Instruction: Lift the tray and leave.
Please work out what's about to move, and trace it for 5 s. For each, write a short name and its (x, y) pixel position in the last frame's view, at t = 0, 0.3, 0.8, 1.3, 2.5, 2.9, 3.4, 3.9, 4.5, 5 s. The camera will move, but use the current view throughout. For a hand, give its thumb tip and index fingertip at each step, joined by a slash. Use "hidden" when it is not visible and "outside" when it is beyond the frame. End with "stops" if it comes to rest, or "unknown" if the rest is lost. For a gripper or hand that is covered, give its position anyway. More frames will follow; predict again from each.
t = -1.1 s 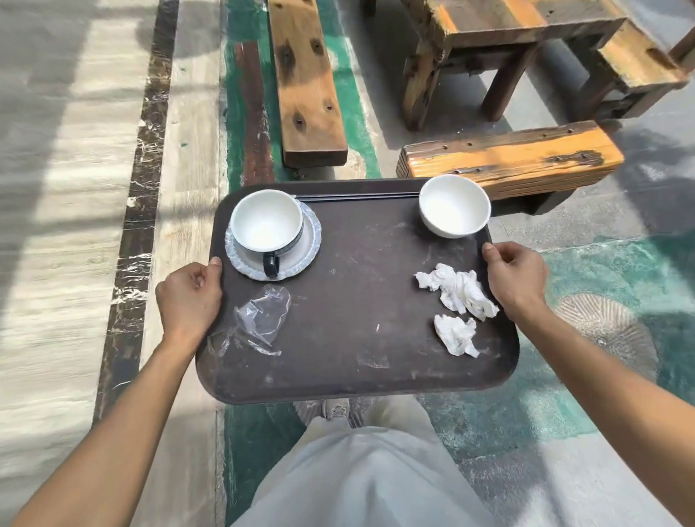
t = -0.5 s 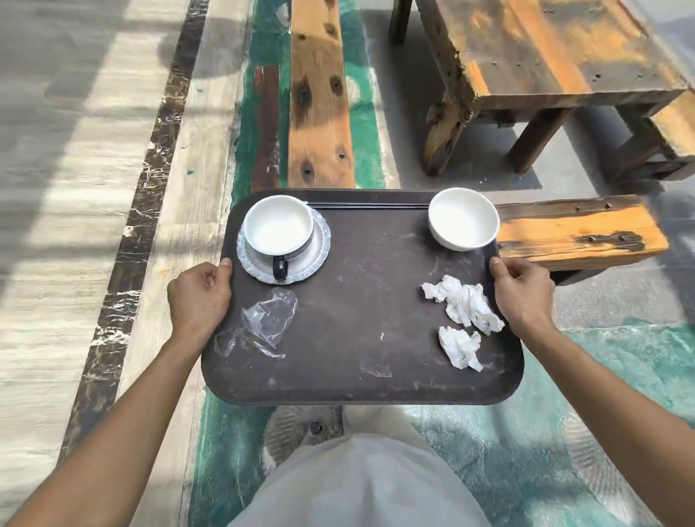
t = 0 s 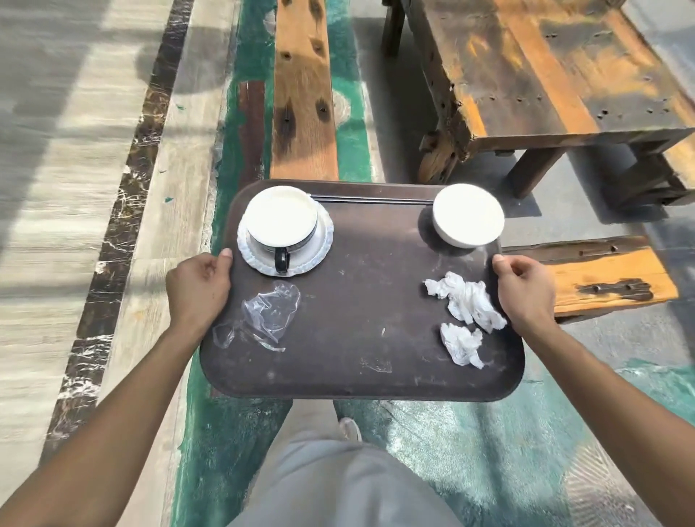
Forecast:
dark brown tray with dishes: (363, 289) (369, 210) (388, 129) (434, 79) (479, 17) (490, 52) (489, 88) (492, 87) (497, 88) (498, 89)
left hand: (225, 249)/(217, 285) (255, 162)/(246, 189) (295, 74)/(288, 98) (355, 27)/(344, 50) outside outside/(470, 1) (485, 39)/(472, 39) (491, 40)/(478, 39) (495, 39)/(477, 40) (486, 40)/(472, 41)
right hand: (498, 255)/(492, 271) (490, 184)/(484, 198) (496, 113)/(490, 127) (535, 58)/(527, 70) (548, 38)/(536, 47) (544, 79)/(539, 86) (534, 118)/(529, 124) (533, 119)/(529, 120) (537, 118)/(529, 126) (530, 111)/(521, 123)

